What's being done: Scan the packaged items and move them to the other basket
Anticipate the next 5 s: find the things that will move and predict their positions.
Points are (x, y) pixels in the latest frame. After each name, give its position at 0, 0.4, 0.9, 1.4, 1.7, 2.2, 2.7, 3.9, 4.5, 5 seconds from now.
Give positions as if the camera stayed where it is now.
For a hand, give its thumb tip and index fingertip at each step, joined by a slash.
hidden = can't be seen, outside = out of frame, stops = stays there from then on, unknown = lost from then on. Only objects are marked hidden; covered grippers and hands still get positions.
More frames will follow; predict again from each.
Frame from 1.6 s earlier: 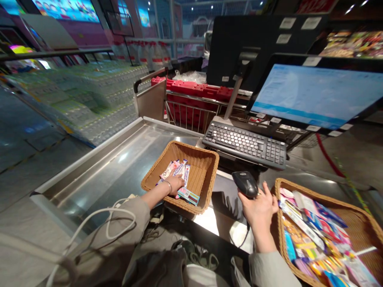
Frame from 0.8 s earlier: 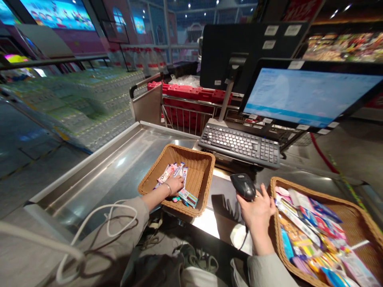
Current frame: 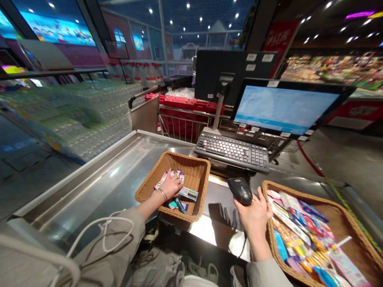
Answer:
black barcode scanner: (240, 191) (239, 191) (236, 190) (233, 190) (234, 190) (234, 191) (234, 192) (274, 206) (311, 228) (351, 257)
light blue flat box: (189, 194) (191, 174) (205, 167) (219, 169) (221, 169) (223, 169) (223, 169) (250, 176) (274, 187) (298, 202)
left hand: (180, 192)/(182, 188) (182, 177)/(185, 171) (194, 171)/(198, 163) (205, 172)/(210, 164) (209, 171)/(214, 163) (211, 171)/(215, 163) (212, 171)/(216, 163) (237, 177)/(243, 169) (260, 186)/(269, 179) (284, 198)/(297, 192)
right hand: (236, 196)/(240, 196) (236, 196)/(239, 193) (234, 197)/(236, 190) (235, 199)/(235, 191) (235, 199)/(236, 193) (237, 200)/(235, 193) (236, 200)/(235, 194) (271, 209)/(278, 203) (300, 228)/(313, 228) (343, 259)/(360, 257)

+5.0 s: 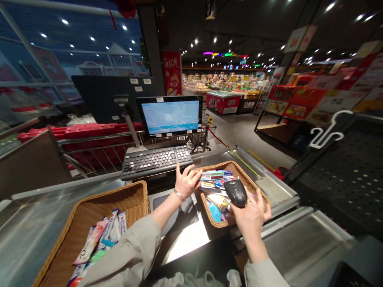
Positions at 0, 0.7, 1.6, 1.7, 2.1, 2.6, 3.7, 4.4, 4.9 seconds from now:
black barcode scanner: (236, 193) (260, 201) (269, 206) (265, 203) (236, 191) (208, 186) (167, 199) (166, 199) (170, 198)
light blue flat box: (212, 176) (228, 185) (240, 196) (237, 200) stops
left hand: (201, 180)/(204, 171) (218, 189)/(221, 180) (232, 197)/(233, 184) (229, 195)/(229, 182) (206, 188)/(206, 173) (177, 193)/(173, 176) (111, 231)/(103, 217) (110, 254)/(121, 237) (118, 251)/(121, 245)
right hand: (233, 197)/(239, 190) (254, 205)/(261, 205) (264, 209)/(269, 211) (260, 206)/(265, 209) (232, 195)/(239, 191) (204, 191)/(210, 189) (164, 207)/(170, 199) (163, 207)/(169, 201) (167, 206)/(173, 200)

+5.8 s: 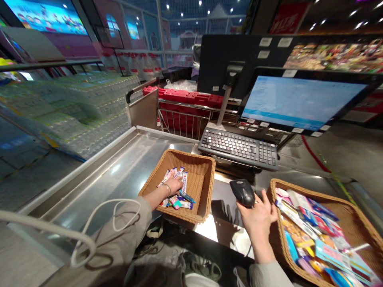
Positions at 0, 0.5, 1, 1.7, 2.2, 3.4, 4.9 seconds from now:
black barcode scanner: (243, 192) (243, 191) (244, 190) (243, 191) (242, 194) (240, 196) (250, 196)
slim blue candy stick: (186, 197) (188, 181) (195, 172) (225, 173) (232, 176) (233, 179) (249, 181)
left hand: (179, 193)/(180, 191) (183, 176)/(185, 175) (187, 169)/(188, 166) (208, 170)/(209, 167) (214, 172)/(215, 169) (214, 173)/(215, 170) (223, 174)/(225, 171)
right hand: (239, 198)/(243, 198) (240, 196)/(244, 194) (242, 197)/(244, 192) (245, 201)/(244, 194) (244, 203)/(243, 195) (243, 206)/(241, 197) (255, 208)/(254, 198)

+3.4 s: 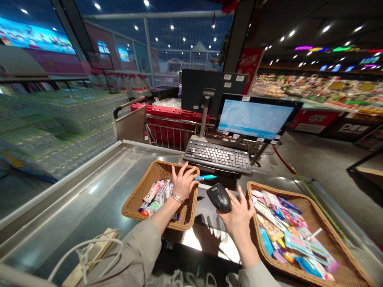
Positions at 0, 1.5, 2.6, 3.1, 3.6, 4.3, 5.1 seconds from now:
black barcode scanner: (219, 198) (228, 197) (265, 217) (281, 225) (305, 239) (330, 259) (343, 271)
slim blue candy stick: (205, 178) (215, 178) (253, 191) (266, 197) (282, 209) (300, 222) (308, 236)
left hand: (197, 180)/(198, 177) (205, 180)/(206, 177) (239, 190)/(240, 185) (249, 192)/(252, 190) (263, 200)/(265, 199) (281, 215)/(281, 212) (292, 225)/(292, 221)
right hand: (222, 207)/(220, 199) (232, 207)/(231, 199) (264, 224)/(267, 221) (280, 230)/(284, 227) (302, 243)/(307, 242) (323, 260)/(337, 260) (336, 272)/(341, 275)

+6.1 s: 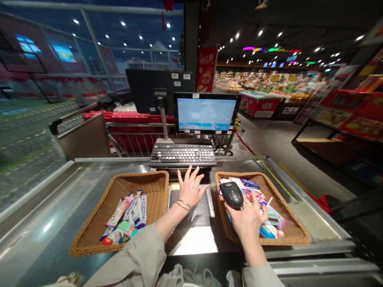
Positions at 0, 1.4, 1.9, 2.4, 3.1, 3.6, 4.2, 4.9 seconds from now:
black barcode scanner: (232, 195) (173, 197) (173, 198) (177, 200) (179, 200) (181, 200) (184, 200) (186, 197)
green and pink candy tube: (126, 228) (126, 228) (126, 228) (126, 228) (134, 211) (132, 217) (140, 214) (143, 200)
left hand: (208, 185)/(205, 177) (123, 208)/(125, 200) (127, 232)/(131, 221) (131, 233)/(131, 224) (134, 212)/(134, 209) (129, 221)/(132, 213) (138, 221)/(138, 212) (142, 206)/(143, 199)
right hand: (228, 198)/(233, 197) (172, 203)/(176, 201) (171, 206)/(176, 204) (175, 206)/(179, 205) (177, 206)/(181, 204) (179, 207)/(183, 204) (182, 206)/(185, 204) (184, 205)/(188, 202)

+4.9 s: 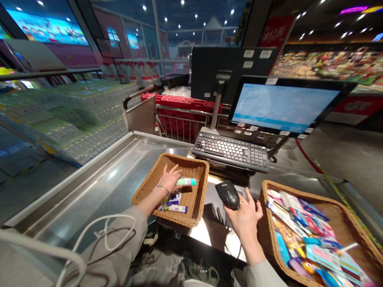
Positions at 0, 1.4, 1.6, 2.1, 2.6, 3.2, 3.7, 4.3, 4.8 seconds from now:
black barcode scanner: (228, 195) (231, 196) (233, 197) (235, 198) (236, 199) (237, 198) (236, 199) (246, 200) (273, 210)
green and pink candy tube: (186, 182) (211, 176) (216, 177) (221, 178) (223, 179) (224, 179) (225, 178) (232, 178) (252, 185)
left hand: (181, 185)/(182, 179) (204, 178)/(204, 171) (209, 178)/(208, 172) (212, 180)/(213, 173) (215, 181)/(215, 173) (214, 180)/(216, 173) (216, 179)/(217, 172) (221, 180)/(223, 173) (238, 185)/(240, 177)
right hand: (226, 201)/(228, 200) (232, 205)/(232, 199) (234, 205)/(234, 197) (237, 207)/(236, 198) (238, 208)/(238, 199) (238, 207)/(238, 198) (238, 208)/(237, 198) (247, 209)/(248, 202) (271, 215)/(278, 210)

